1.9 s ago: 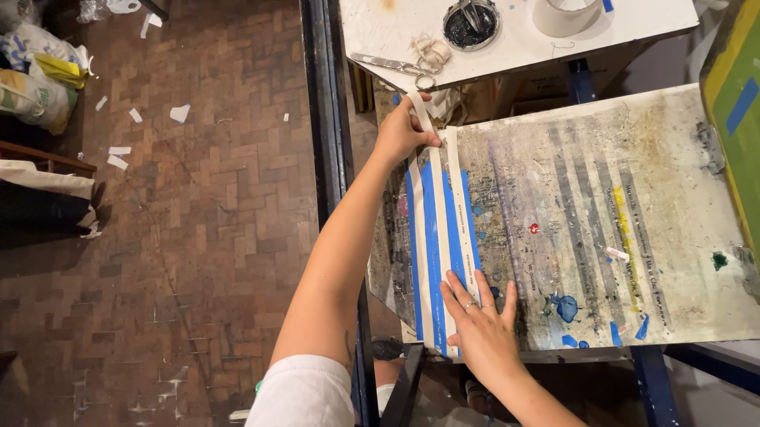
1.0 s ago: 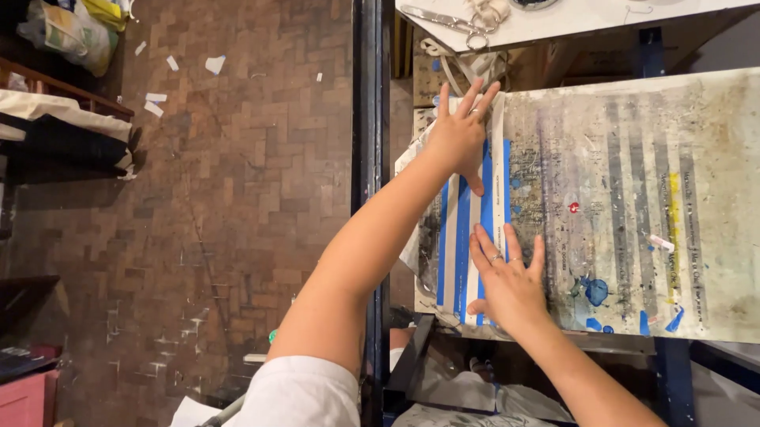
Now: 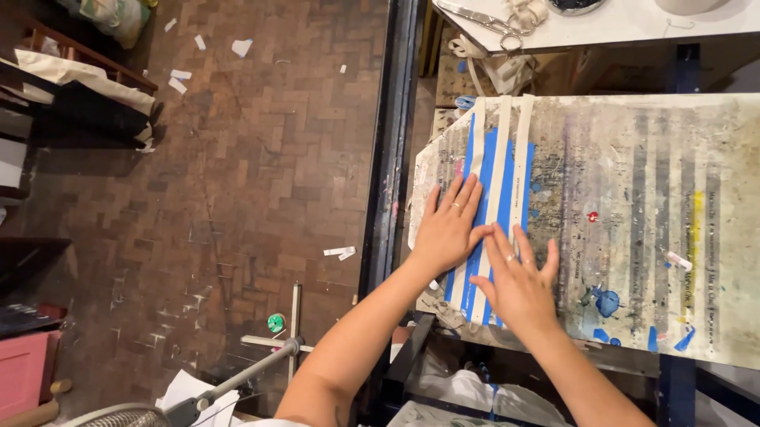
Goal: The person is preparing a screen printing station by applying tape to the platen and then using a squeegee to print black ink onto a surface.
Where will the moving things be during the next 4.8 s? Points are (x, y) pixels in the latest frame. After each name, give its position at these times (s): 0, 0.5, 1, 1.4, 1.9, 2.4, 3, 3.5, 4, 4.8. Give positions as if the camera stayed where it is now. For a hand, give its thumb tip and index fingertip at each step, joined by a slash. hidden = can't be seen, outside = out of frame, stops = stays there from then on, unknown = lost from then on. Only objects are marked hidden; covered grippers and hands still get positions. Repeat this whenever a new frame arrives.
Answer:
cream fabric ribbon: (477, 160) (475, 197) (482, 162) (484, 141) (484, 134) (466, 249) (469, 207) stops
cream fabric ribbon: (517, 204) (517, 204) (517, 204) (517, 204) (517, 204) (517, 204) (517, 204) (517, 204) (517, 213) (570, 217)
left hand: (493, 227)/(481, 185) (474, 137)/(461, 100) (497, 111)/(488, 70) (487, 102)/(479, 73) (486, 104)/(479, 75) (490, 111)/(489, 104) (501, 265)/(485, 216) (510, 369)/(487, 301) (489, 347)/(506, 333) (558, 354)/(595, 356)
right hand: (471, 279)/(488, 236) (444, 286)/(459, 237) (417, 248)/(468, 187) (424, 210)/(473, 157) (425, 211)/(471, 157) (427, 215)/(471, 158) (556, 324)/(558, 315) (519, 346)/(512, 337) (523, 344)/(509, 341) (602, 343)/(577, 348)

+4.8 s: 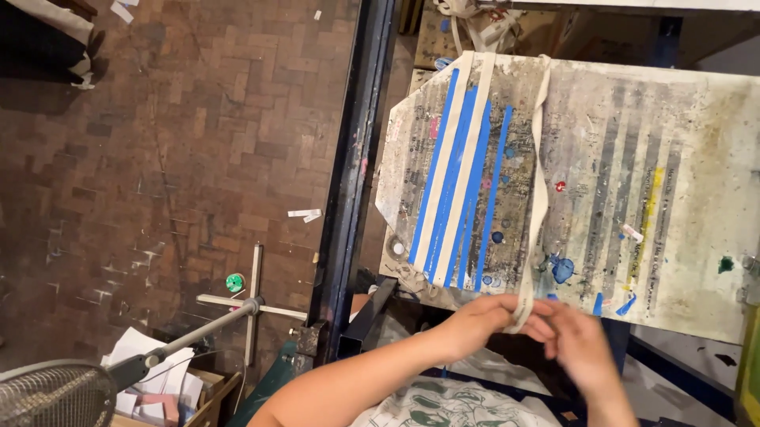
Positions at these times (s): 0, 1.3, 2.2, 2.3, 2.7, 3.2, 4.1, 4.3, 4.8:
cream fabric ribbon: (540, 184) (506, 178) (509, 180) (510, 180) (520, 166) (566, 123) (494, 179) (495, 166) (487, 171)
left hand: (517, 314)/(551, 316) (457, 323)/(476, 333) (467, 306)/(459, 308) (483, 283)/(475, 249) (543, 197)/(538, 212) (632, 53)/(616, 34) (521, 132)/(542, 129) (538, 64)/outside (520, 67)/outside
right hand: (556, 305)/(532, 310) (467, 276)/(478, 275) (470, 279)/(488, 264) (474, 277)/(491, 260) (468, 279)/(502, 231) (475, 275)/(473, 228) (464, 281)/(509, 220) (468, 281)/(510, 225) (468, 281)/(485, 226)

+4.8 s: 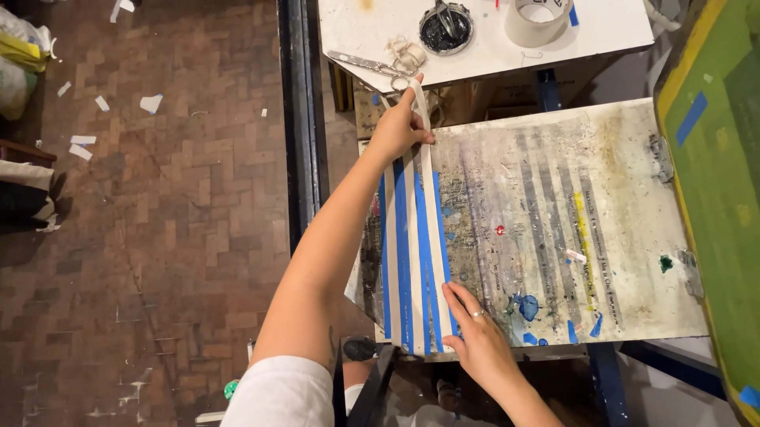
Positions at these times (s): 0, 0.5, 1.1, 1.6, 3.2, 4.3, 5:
cream fabric ribbon: (433, 231) (437, 232) (437, 240) stops
left hand: (432, 140)/(419, 74) (437, 149)/(429, 143) (435, 203)/(469, 153) (444, 218)/(430, 152) (464, 226)/(414, 172) (459, 211)/(413, 166) (259, 305)/(286, 265)
right hand: (446, 341)/(444, 284) (453, 343)/(438, 286) (456, 340)/(440, 279) (452, 371)/(442, 315) unknown

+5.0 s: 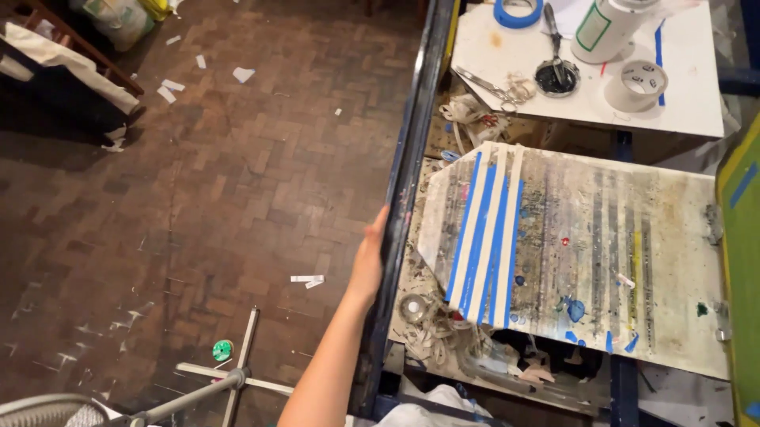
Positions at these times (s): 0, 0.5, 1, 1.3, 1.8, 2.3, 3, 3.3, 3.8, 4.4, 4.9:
green printing screen frame: (742, 249) (560, 263) (541, 276) (536, 257) stops
ink-stained squeegee: hidden hidden outside outside outside (539, 203) (499, 190) (497, 173) (488, 230) (471, 327) (499, 201)
left hand: (366, 223)/(385, 206) (306, 330)/(306, 303) (355, 336)/(377, 314) (462, 331)/(481, 329) (482, 323)/(499, 326) (462, 190)/(471, 162) (489, 181)/(488, 186) (486, 172)/(485, 166) (476, 231)/(474, 224) (456, 330)/(455, 324) (486, 205)/(482, 197)

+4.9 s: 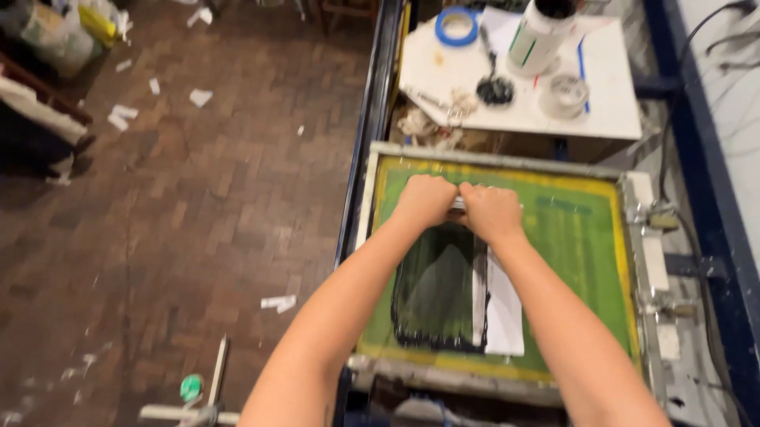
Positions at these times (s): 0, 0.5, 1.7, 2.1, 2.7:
ink-stained squeegee: (457, 206) (448, 191) (450, 228) (446, 177) (452, 157)
left hand: (446, 212)/(441, 205) (441, 194)/(439, 185) (407, 365)/(396, 393) unknown
right hand: (455, 220)/(470, 201) (447, 202)/(460, 180) (459, 247)/(479, 231) (457, 193)/(466, 176) (453, 168)/(468, 153)

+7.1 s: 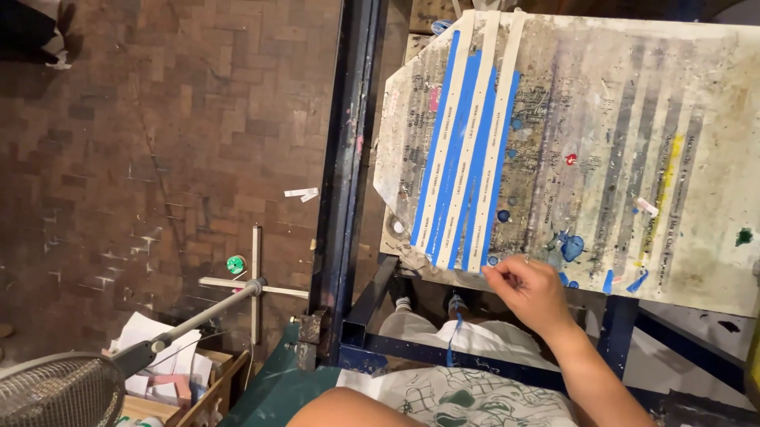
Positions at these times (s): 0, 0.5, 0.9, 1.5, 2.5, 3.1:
cream fabric ribbon: (445, 134) (445, 134) (441, 145) (447, 142) (412, 156) (415, 161)
left hand: outside (410, 248)/(415, 238) (407, 260)/(412, 265) (410, 261)/(416, 261) (400, 271)/(416, 254) (409, 278)/(417, 277)
right hand: (483, 270)/(495, 282) (499, 172)/(505, 182) (484, 100)/(481, 104) (456, 146)/(440, 184) (412, 255)/(407, 239) (424, 245)/(432, 236)

